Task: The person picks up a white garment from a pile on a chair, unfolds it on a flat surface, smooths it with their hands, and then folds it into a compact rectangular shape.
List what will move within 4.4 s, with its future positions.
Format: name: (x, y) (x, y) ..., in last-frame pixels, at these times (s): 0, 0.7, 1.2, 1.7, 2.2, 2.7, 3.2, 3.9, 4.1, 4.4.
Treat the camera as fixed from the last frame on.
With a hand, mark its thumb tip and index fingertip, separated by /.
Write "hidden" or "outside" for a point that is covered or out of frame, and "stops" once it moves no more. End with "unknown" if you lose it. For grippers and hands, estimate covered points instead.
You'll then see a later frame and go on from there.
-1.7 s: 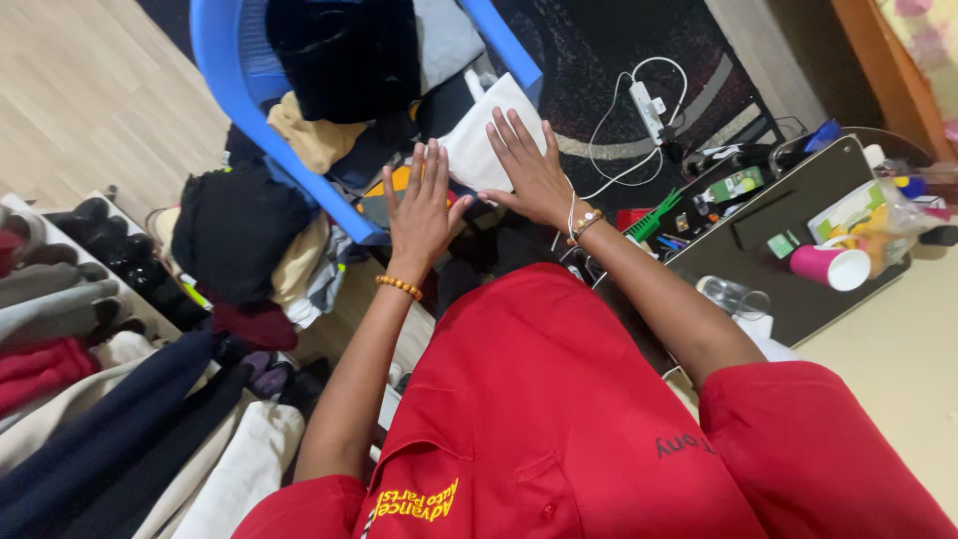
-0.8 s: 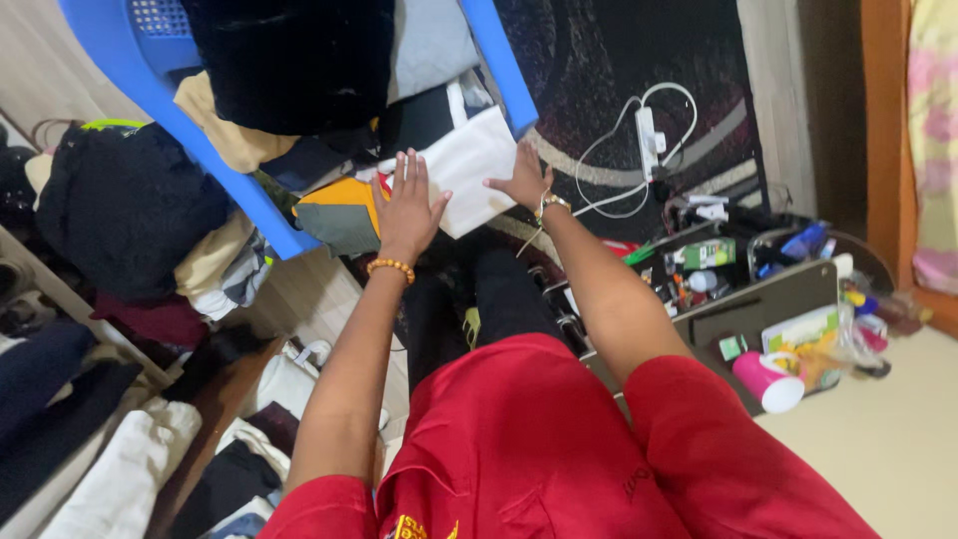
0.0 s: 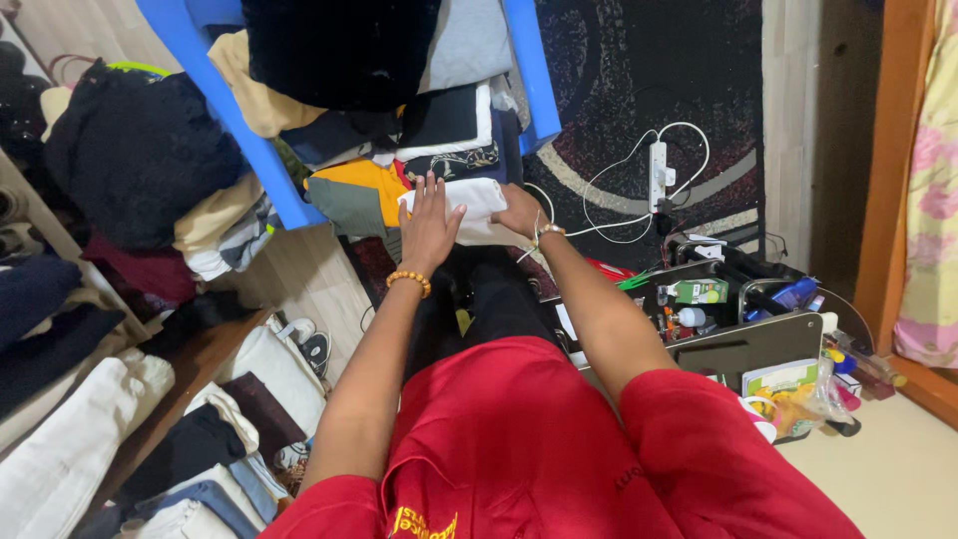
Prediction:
white trousers: (470, 208) (408, 227) (311, 234) (237, 254) (234, 224) (227, 221) (97, 215) (325, 138) (359, 83) (380, 30)
left hand: (463, 207)/(437, 179) (367, 221)/(390, 210) (318, 272)/(311, 243) (239, 306)/(231, 269) (171, 325)/(161, 277) (157, 280)/(147, 235) (165, 276)/(187, 200) (201, 198)/(207, 160) (221, 138)/(226, 93) (262, 88)/(262, 59)
right hand: (490, 220)/(491, 194) (423, 269)/(429, 248) (359, 338)/(374, 318) (317, 307)/(312, 207) (360, 201)/(348, 186) (320, 232)/(321, 187) (180, 294)/(165, 221) (500, 157)/(496, 119) (531, 87)/(528, 54) (532, 31)/outside

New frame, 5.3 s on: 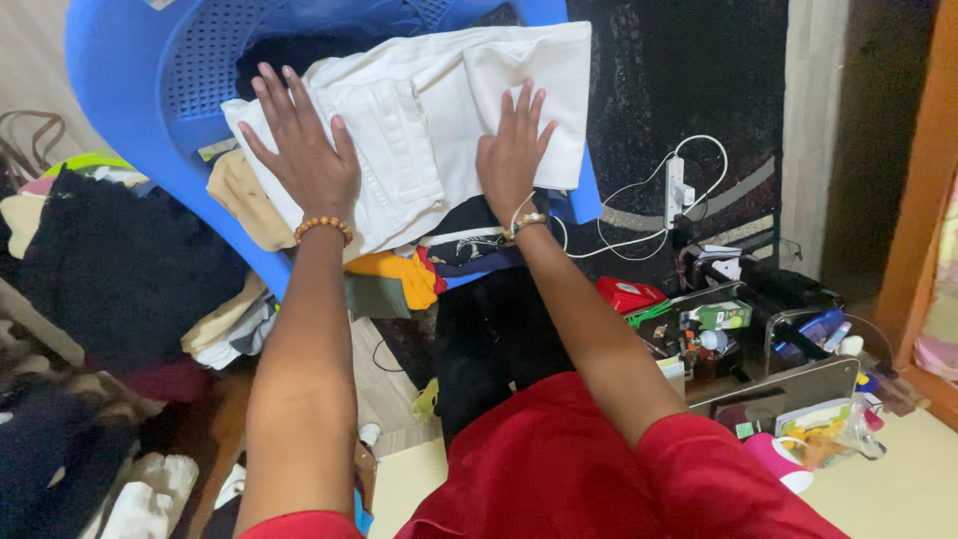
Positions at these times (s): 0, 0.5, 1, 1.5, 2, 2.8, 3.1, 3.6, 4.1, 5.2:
white trousers: (419, 135) (483, 120) (432, 128) (427, 127) (390, 131) (302, 198) (296, 214) (302, 196) (293, 188) (350, 186)
left hand: (334, 116)/(283, 69) (340, 120)/(289, 71) (349, 116)/(300, 69) (341, 116)/(293, 70) (307, 116)/(256, 72) (99, 252)/(128, 218) (10, 299)/(56, 244) (103, 260)/(60, 259) (287, 199)/(221, 163) (323, 184)/(268, 141)
right hand: (489, 135)/(512, 88) (689, 89)/(681, 76) (547, 118)/(580, 93) (437, 190)/(452, 157) (359, 217)/(359, 193) (124, 334)/(89, 275) (108, 355)/(71, 295) (156, 320)/(126, 298) (314, 178)/(294, 140) (278, 104)/(287, 87)

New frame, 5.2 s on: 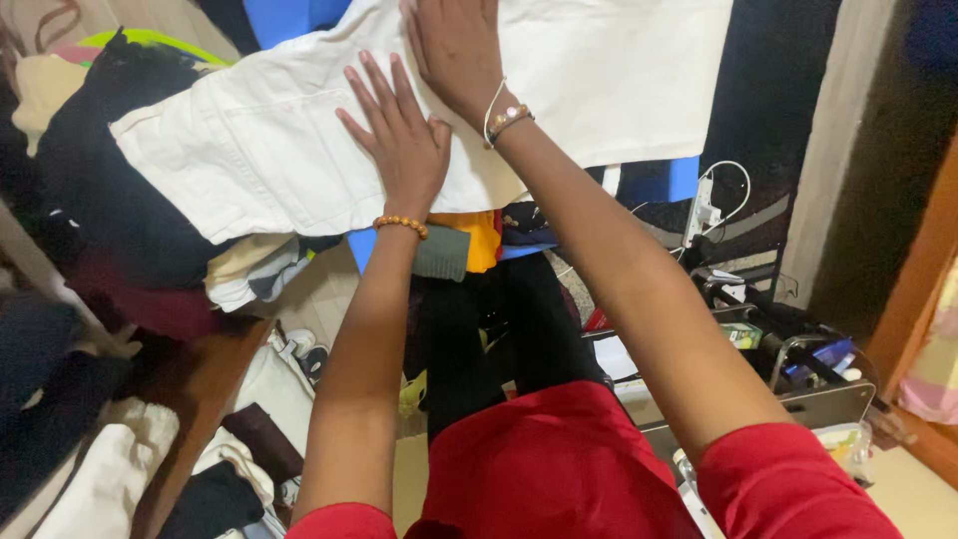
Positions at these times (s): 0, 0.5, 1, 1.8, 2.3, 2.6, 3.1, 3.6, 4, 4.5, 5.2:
white trousers: (464, 127) (481, 154) (452, 180) (488, 164) (553, 155) (591, 155) (566, 159) (543, 159) (532, 159) (525, 158) (545, 151)
left hand: (434, 121)/(391, 59) (513, 63)/(462, 7) (578, 122)/(581, 60) (582, 130)/(594, 69) (578, 130)/(585, 69) (595, 127)/(606, 64) (717, 94)/(731, 98) (631, 88)/(677, 88) (672, 99)/(618, 96) (666, 106)/(638, 87) (733, 139)/(689, 93)
right hand: (411, 19)/(421, 2) (623, 88)/(645, 45) (677, 114)/(645, 114) (737, 144)/(712, 127) (861, 116)/(846, 93) (915, 117)/(913, 92) (809, 170)/(834, 140) (687, 205)/(687, 167) (735, 169)/(717, 146) (750, 130)/(722, 123) (797, 126)/(775, 113)

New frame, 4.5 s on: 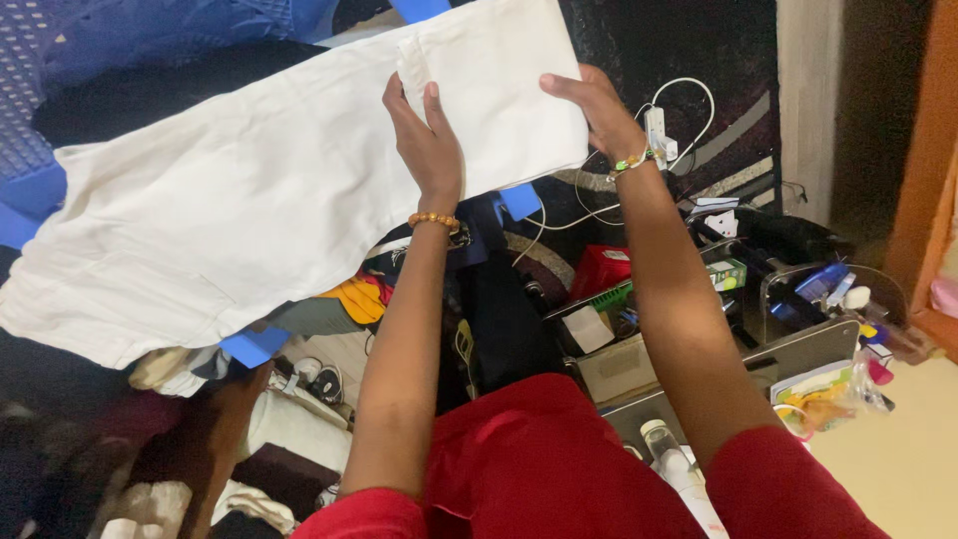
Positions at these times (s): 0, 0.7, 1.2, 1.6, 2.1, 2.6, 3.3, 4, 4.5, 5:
white trousers: (307, 180) (294, 175) (225, 197) (198, 192) (187, 206) (198, 204) (200, 206) (203, 204) (219, 196) (207, 193)
left hand: (430, 87)/(401, 74) (499, 105)/(445, 67) (381, 126)/(428, 105) (363, 169)/(371, 151) (319, 194)/(333, 169) (319, 128)/(297, 64) (287, 106)/(245, 60) (290, 109)/(240, 55) (166, 122)/(107, 106) (135, 141)/(130, 122)
right hand: (546, 82)/(539, 76) (545, 76)/(538, 63) (396, 175)/(410, 127) (301, 170)/(294, 126) (276, 164)/(273, 128) (305, 200)/(302, 150) (357, 101)/(379, 52) (378, 108)/(392, 67) (381, 133)/(393, 85) (368, 123)/(372, 70)

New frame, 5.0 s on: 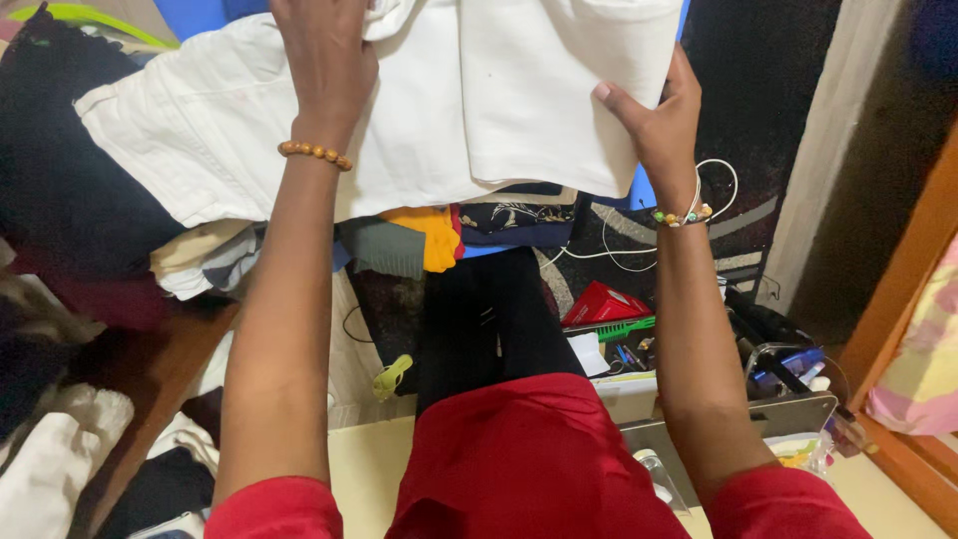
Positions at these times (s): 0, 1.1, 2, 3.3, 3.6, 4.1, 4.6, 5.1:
white trousers: (404, 105) (312, 133) (301, 131) (311, 139) (304, 141) (320, 158) (314, 161) (303, 165)
left hand: (347, 26)/(365, 5) (424, 109)/(386, 25) (355, 175)/(343, 136) (408, 79)/(333, 43) (404, 79)/(329, 45) (224, 179)/(153, 180) (193, 167)/(148, 159) (183, 198)/(174, 182)
right hand: (601, 92)/(628, 46) (448, 165)/(486, 92) (319, 120)/(336, 45) (427, 111)/(446, 57) (421, 103)/(476, 46) (424, 114)/(465, 95) (411, 130)/(432, 73) (416, 150)/(440, 90)

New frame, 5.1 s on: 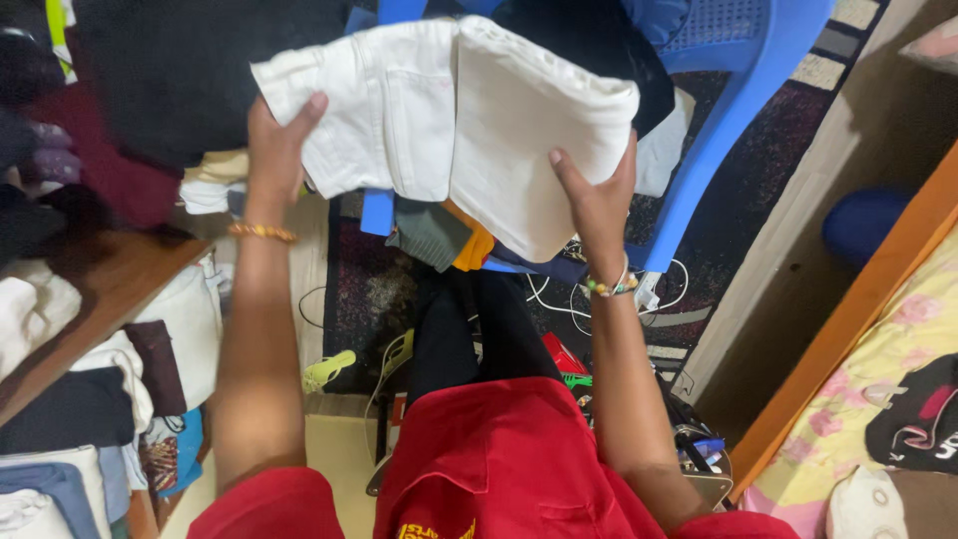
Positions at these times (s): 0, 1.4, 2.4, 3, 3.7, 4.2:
white trousers: (449, 123) outside outside outside hidden hidden
left hand: (324, 99)/(315, 82) outside/(809, 401) unknown
right hand: (553, 154)/(593, 120) outside unknown

